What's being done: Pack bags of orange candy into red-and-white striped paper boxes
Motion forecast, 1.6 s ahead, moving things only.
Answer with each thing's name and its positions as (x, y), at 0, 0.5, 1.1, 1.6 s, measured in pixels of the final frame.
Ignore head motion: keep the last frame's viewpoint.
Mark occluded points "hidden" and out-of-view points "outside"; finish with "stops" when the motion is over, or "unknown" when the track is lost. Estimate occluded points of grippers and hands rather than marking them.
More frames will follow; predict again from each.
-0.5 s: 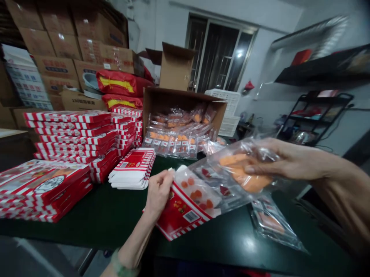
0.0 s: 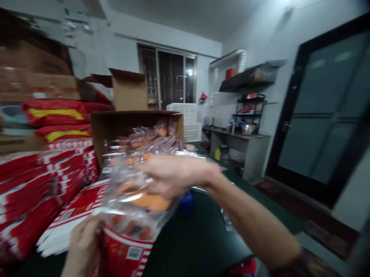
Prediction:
red-and-white striped paper box: (131, 247) (131, 248) (114, 253) (113, 249)
clear bag of orange candy: (147, 202) (136, 208) (105, 213) hidden

